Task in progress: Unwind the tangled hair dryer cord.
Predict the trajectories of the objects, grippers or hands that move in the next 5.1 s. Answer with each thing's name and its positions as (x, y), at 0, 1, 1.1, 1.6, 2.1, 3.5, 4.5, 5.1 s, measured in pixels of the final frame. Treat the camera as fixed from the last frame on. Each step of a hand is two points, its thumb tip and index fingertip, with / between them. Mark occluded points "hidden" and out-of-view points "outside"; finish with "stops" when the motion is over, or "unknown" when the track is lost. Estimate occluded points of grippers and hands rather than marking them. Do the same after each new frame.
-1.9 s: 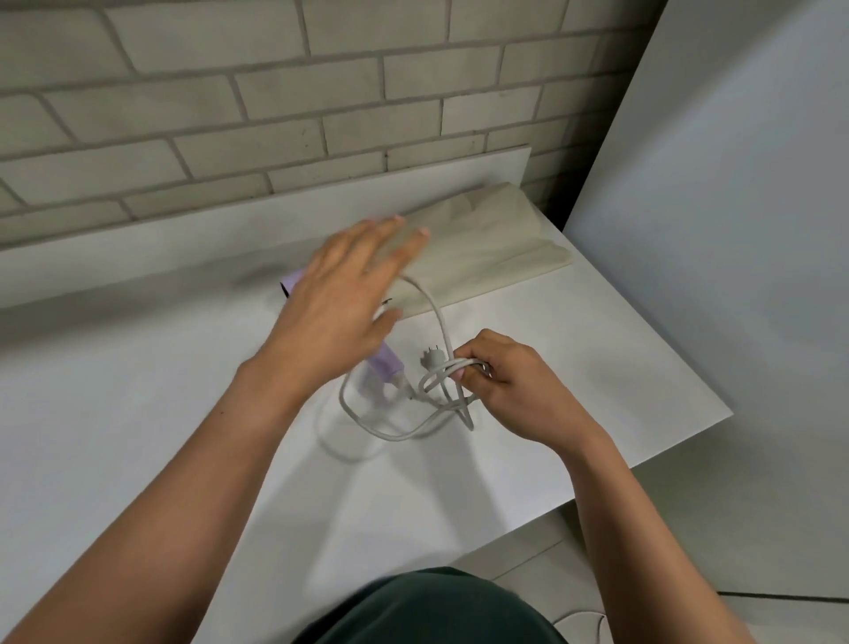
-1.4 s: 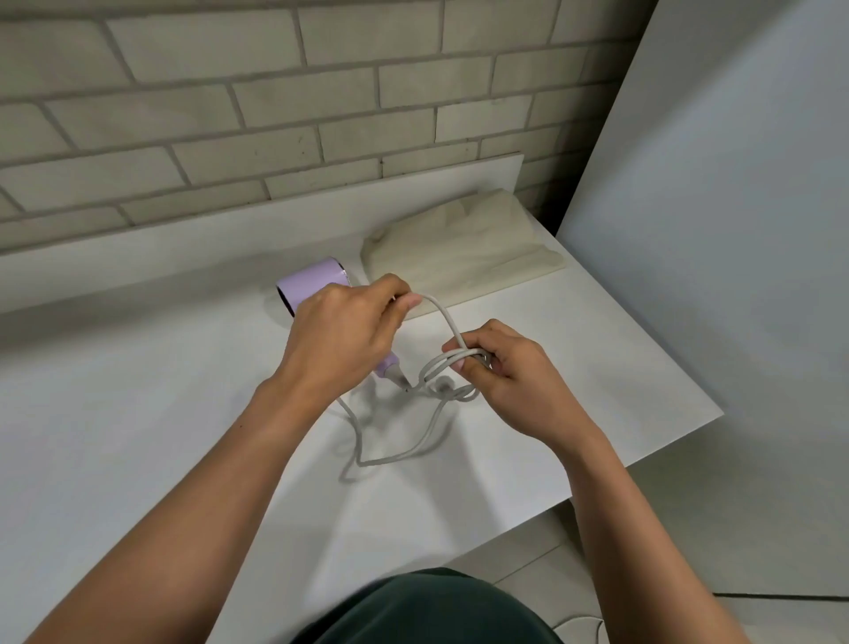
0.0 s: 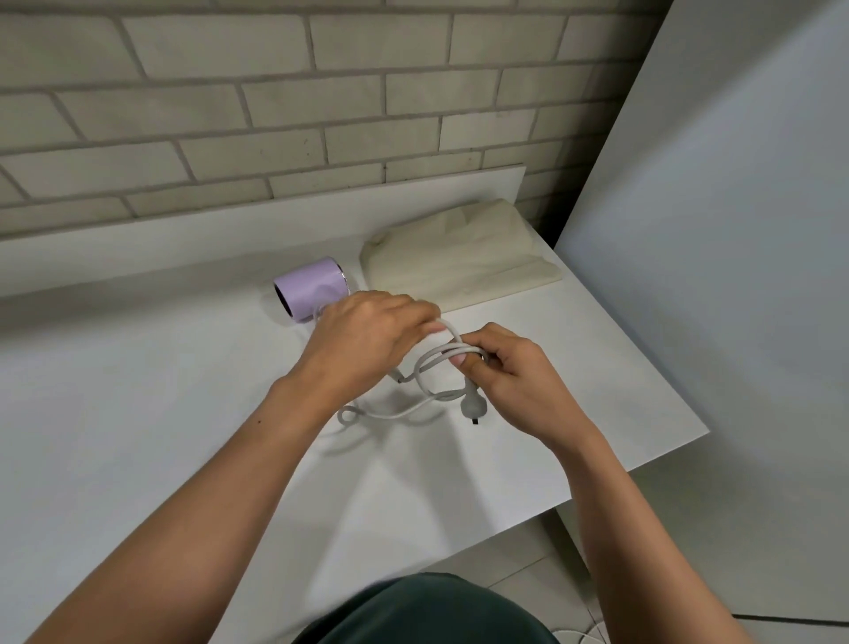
purple hair dryer with grey cord: (419, 372) (413, 393) (412, 391) (428, 399) (434, 397) (434, 372) (427, 365) (428, 351)
left hand: (440, 318)/(428, 321) (346, 360)/(358, 371) (360, 373)/(370, 386) (406, 369)/(412, 364) (442, 417)/(432, 403) (405, 356)/(405, 366) (406, 349)/(411, 358) (404, 346)/(412, 352)
right hand: (458, 352)/(446, 356) (471, 373)/(454, 369) (470, 371)/(453, 368) (477, 373)/(462, 367) (476, 355)/(469, 348) (496, 336)/(501, 336) (464, 329)/(462, 319) (526, 286)/(525, 290)

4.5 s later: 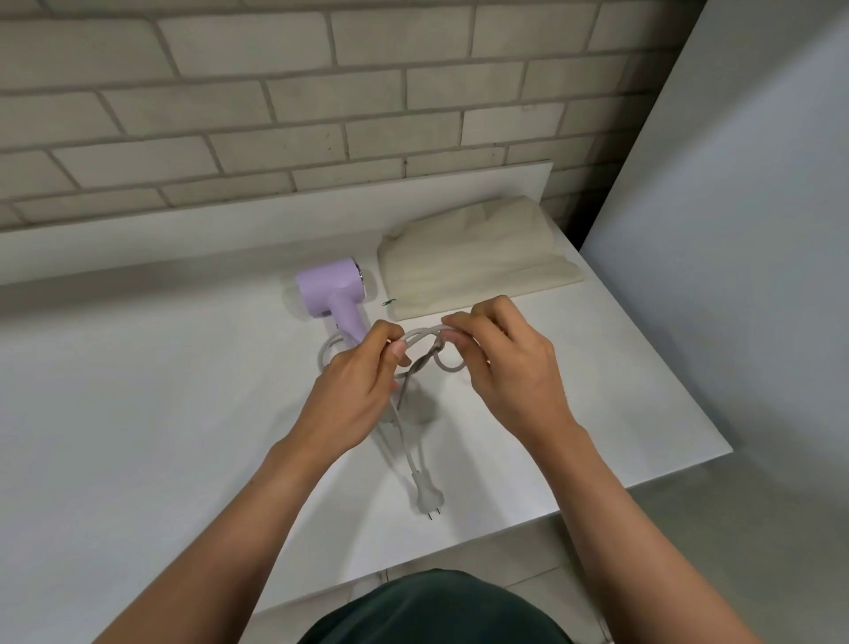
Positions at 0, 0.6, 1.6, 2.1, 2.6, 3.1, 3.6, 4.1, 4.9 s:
purple hair dryer with grey cord: (418, 359) (422, 346) (408, 341) (402, 347) (389, 355) (403, 352) (406, 347) (395, 345) (380, 357)
left hand: (398, 341)/(404, 351) (398, 339)/(408, 345) (372, 329)/(381, 348) (384, 327)/(392, 343) (378, 326)/(388, 346) (390, 333)/(397, 349) (393, 337)/(404, 354) (380, 351)/(391, 358) (354, 351)/(374, 352)
right hand: (456, 325)/(455, 314) (526, 284)/(525, 288) (487, 284)/(487, 287) (517, 357)/(509, 336) (408, 341)/(403, 339) (544, 331)/(536, 331) (420, 349)/(424, 346) (516, 314)/(516, 311) (534, 302)/(532, 300)

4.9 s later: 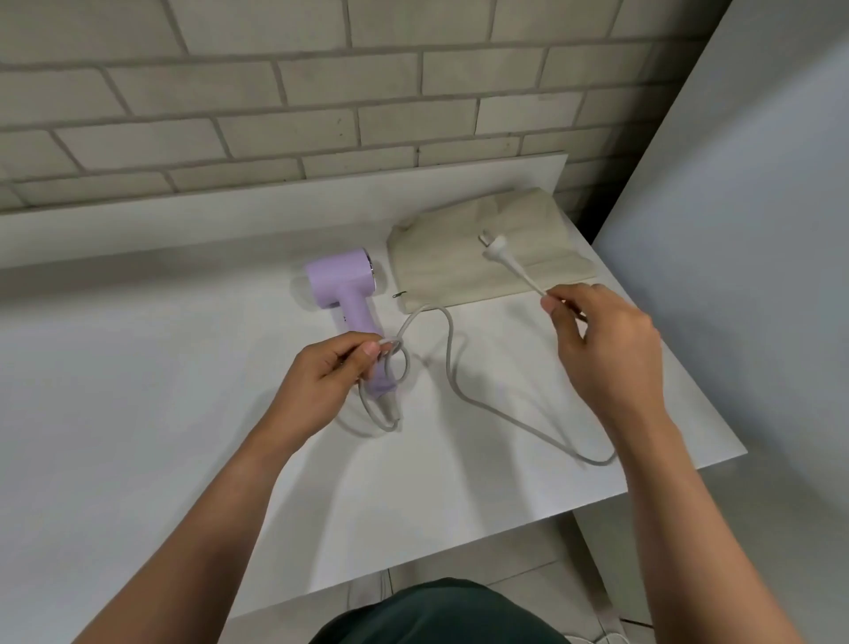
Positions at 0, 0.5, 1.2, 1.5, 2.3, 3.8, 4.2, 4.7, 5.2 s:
purple hair dryer with grey cord: (395, 352) (411, 354) (421, 359) (417, 354) (419, 360) (425, 357) (428, 358) (414, 351) (401, 371)
left hand: (369, 345)/(389, 347) (395, 366)/(417, 355) (417, 384)/(431, 367) (409, 364)/(404, 344) (409, 375)/(430, 358) (442, 358)/(442, 355) (424, 355)/(426, 352) (394, 314)/(398, 322) (392, 320)/(384, 337)
right hand: (556, 298)/(553, 296) (523, 370)/(522, 379) (460, 354)/(455, 363) (466, 334)/(462, 344) (432, 382)/(454, 284) (468, 273)/(447, 241) (431, 344)/(423, 351) (505, 261)/(504, 269) (507, 335)/(509, 320)

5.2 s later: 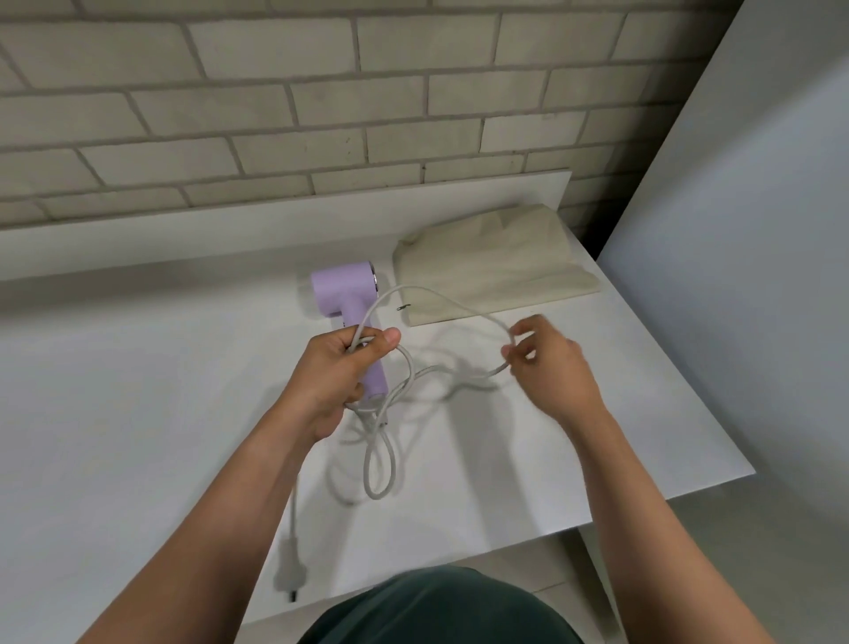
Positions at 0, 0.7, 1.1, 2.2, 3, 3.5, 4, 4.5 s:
purple hair dryer with grey cord: (403, 382) (393, 384) (397, 369) (415, 348) (410, 342) (408, 349) (398, 355) (392, 368)
left hand: (394, 332)/(387, 348) (407, 314)/(391, 328) (397, 336)/(376, 334) (400, 339)/(405, 342) (392, 346)/(406, 351) (402, 350)/(415, 354) (391, 364)/(404, 355) (379, 361)/(399, 357)
right hand: (509, 349)/(511, 334) (386, 397)/(377, 366) (454, 343)/(454, 346) (534, 356)/(521, 353) (583, 247)/(575, 255) (434, 360)/(429, 339) (466, 295)/(473, 295) (419, 353)/(417, 349)

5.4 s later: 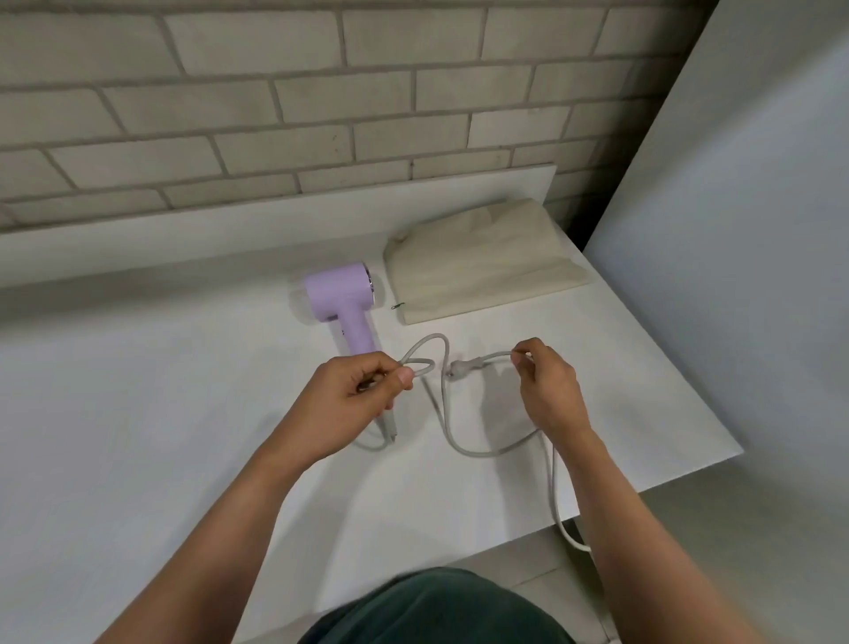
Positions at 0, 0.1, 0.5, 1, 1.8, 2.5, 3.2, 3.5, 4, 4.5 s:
purple hair dryer with grey cord: (422, 369) (423, 369) (427, 377) (406, 366) (425, 348) (434, 353) (429, 359) (430, 356) (436, 348) (429, 341)
left hand: (405, 372)/(409, 391) (409, 377)/(412, 394) (416, 398)/(420, 407) (418, 416)/(408, 416) (435, 332)/(438, 314) (405, 318)/(410, 314) (433, 351)/(440, 339) (416, 350)/(431, 341) (411, 340)/(434, 328) (415, 315)/(417, 327)
right hand: (522, 356)/(516, 358) (523, 363)/(516, 369) (504, 340)/(488, 328) (433, 360)/(428, 363) (436, 333)/(418, 323) (544, 405)/(530, 409) (441, 350)/(430, 323) (449, 354)/(435, 328) (459, 353)/(462, 350) (463, 350)/(468, 342)

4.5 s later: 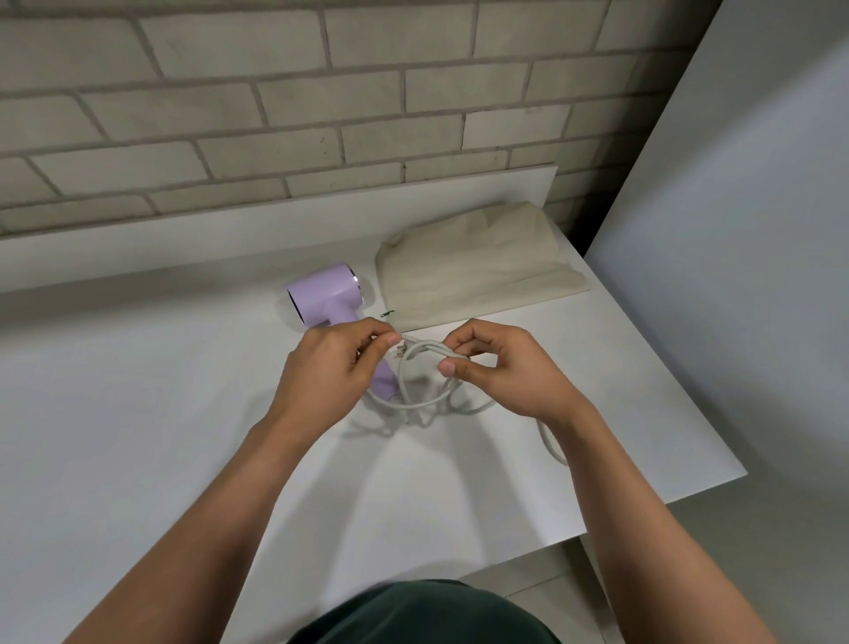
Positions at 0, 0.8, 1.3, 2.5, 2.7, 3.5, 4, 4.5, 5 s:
purple hair dryer with grey cord: (406, 359) (400, 364) (413, 371) (414, 388) (412, 391) (417, 402) (420, 397) (440, 389) (435, 391)
left hand: (391, 332)/(395, 343) (397, 357)/(420, 352) (394, 367)/(406, 329) (349, 322)/(353, 330) (350, 344)/(353, 343) (348, 315)/(353, 325) (385, 348)/(390, 289) (375, 316)/(373, 334) (424, 340)/(418, 350)
right hand: (442, 368)/(448, 360) (433, 384)/(442, 372) (439, 372)/(446, 371) (453, 364)/(440, 369) (454, 367)/(435, 370) (459, 360)/(437, 365) (459, 357)/(433, 362) (473, 359)/(455, 371) (440, 355)/(436, 374)

